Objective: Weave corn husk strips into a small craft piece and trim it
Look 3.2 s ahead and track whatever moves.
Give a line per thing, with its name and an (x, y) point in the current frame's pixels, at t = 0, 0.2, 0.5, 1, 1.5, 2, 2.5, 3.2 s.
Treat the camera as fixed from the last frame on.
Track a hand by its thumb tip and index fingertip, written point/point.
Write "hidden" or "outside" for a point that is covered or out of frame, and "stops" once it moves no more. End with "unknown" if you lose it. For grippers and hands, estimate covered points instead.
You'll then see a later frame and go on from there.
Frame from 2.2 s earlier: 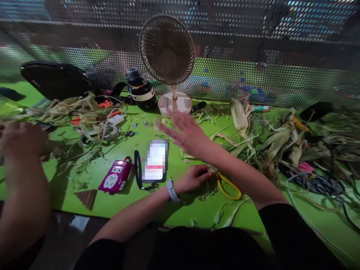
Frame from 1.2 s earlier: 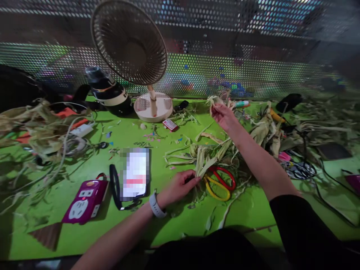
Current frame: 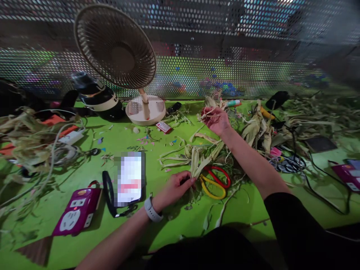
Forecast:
right hand: (211, 108)/(203, 111) (211, 109)/(203, 110) (213, 108)/(205, 109) (214, 106)/(205, 109) (198, 118)/(198, 128) (154, 148)/(141, 133) (180, 118)/(181, 107) (186, 120)/(188, 119)

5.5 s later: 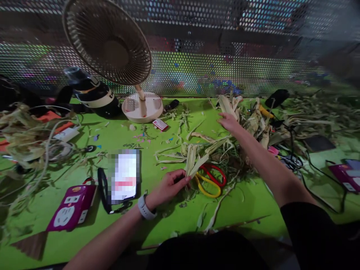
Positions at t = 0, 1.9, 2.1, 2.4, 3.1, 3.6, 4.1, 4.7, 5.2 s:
pale green corn husk craft piece: (193, 163) (200, 166) (198, 169) (198, 170) (196, 176) (184, 169) (192, 160) (184, 143) (184, 152)
left hand: (192, 179)/(189, 187) (193, 186)/(194, 188) (192, 185)/(193, 188) (194, 187)/(194, 191) (191, 184)/(192, 187) (178, 172)/(179, 172) (162, 137)/(169, 132) (183, 152)/(181, 150) (186, 167)/(189, 168)

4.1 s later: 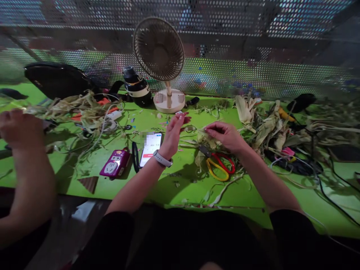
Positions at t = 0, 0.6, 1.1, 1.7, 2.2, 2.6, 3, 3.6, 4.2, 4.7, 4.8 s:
pale green corn husk craft piece: (206, 140) (201, 126) (200, 135) (200, 145) (198, 145) (199, 143) (199, 139) (201, 139) (201, 139) (198, 141) (197, 141)
left hand: (186, 117)/(190, 116) (200, 131)/(198, 132) (201, 146)/(202, 150) (204, 154)/(205, 157) (199, 151)/(201, 152) (198, 149)/(200, 147) (202, 150)/(204, 152) (203, 153)/(204, 155) (203, 153)/(203, 156) (201, 154)/(203, 154) (201, 154)/(203, 153)
right hand: (205, 132)/(203, 132) (211, 124)/(213, 131) (205, 127)/(211, 130) (196, 143)/(205, 142) (196, 144)/(203, 139) (197, 142)/(205, 139) (197, 139)/(204, 138) (201, 133)/(207, 133) (204, 134)/(203, 131) (197, 145)/(202, 139) (198, 145)/(201, 137)

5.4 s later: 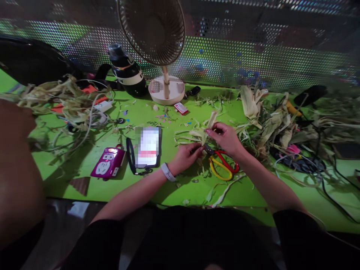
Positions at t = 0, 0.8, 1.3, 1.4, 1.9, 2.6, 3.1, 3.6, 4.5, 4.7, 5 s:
pale green corn husk craft piece: (204, 134) (199, 134) (201, 130) (200, 130) (205, 139) (204, 138) (213, 131) (235, 114) (211, 123) (210, 116) (206, 117)
left hand: (204, 149)/(204, 150) (193, 134)/(194, 138) (201, 141)/(202, 143) (202, 142)/(203, 143) (204, 151)/(205, 153) (204, 151)/(206, 152) (213, 148)/(211, 147) (230, 137)/(227, 135) (222, 122)/(220, 117) (213, 115)/(219, 112) (211, 113)/(212, 111)
right hand: (205, 132)/(208, 133) (205, 133)/(209, 134) (214, 125)/(218, 122) (217, 122)/(218, 121) (202, 132)/(210, 139) (202, 128)/(210, 140) (217, 121)/(219, 128) (240, 109)/(241, 114) (207, 145)/(200, 143) (208, 143)/(204, 142) (207, 145)/(203, 144)

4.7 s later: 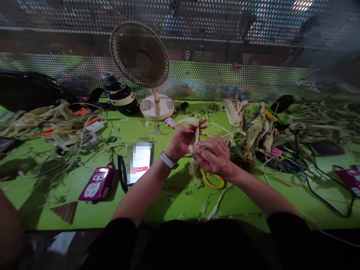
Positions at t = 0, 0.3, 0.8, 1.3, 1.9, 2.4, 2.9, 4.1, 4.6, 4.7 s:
pale green corn husk craft piece: (195, 129) (192, 131) (192, 134) (195, 138) (195, 134) (204, 133) (203, 134) (193, 145) stops
left hand: (197, 128)/(203, 125) (197, 126)/(197, 124) (197, 127)/(197, 127) (200, 130)/(197, 130) (198, 128)/(194, 126) (201, 132)/(198, 131) (203, 135)/(202, 131) (194, 151)/(195, 152) (196, 150)/(197, 148) (197, 152)/(198, 148)
right hand: (196, 154)/(193, 154) (196, 156)/(191, 156) (198, 167)/(193, 161) (197, 148)/(201, 150) (196, 146)/(200, 146) (207, 133)/(207, 139) (207, 131)/(209, 137) (198, 146)/(199, 148) stops

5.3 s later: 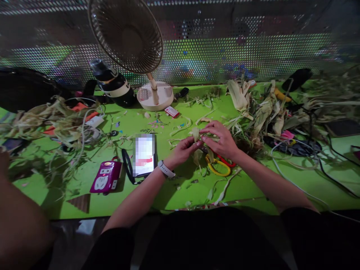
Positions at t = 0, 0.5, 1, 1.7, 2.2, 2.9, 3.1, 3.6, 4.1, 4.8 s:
pale green corn husk craft piece: (197, 138) (202, 153) (204, 149) (204, 147) (200, 146) (205, 144) (204, 144) (208, 139) stops
left hand: (204, 144)/(205, 144) (206, 155)/(195, 162) (203, 149)/(200, 154) (200, 144)/(199, 147) (197, 140)/(197, 144) (203, 146)/(200, 153) (202, 145)/(202, 145) (204, 145)/(202, 142) stops
right hand: (203, 137)/(199, 134) (204, 148)/(193, 145) (203, 145)/(205, 143) (205, 135)/(201, 126) (205, 149)/(197, 149) (205, 143)/(201, 141) (204, 142)/(201, 141) (207, 135)/(205, 134) stops

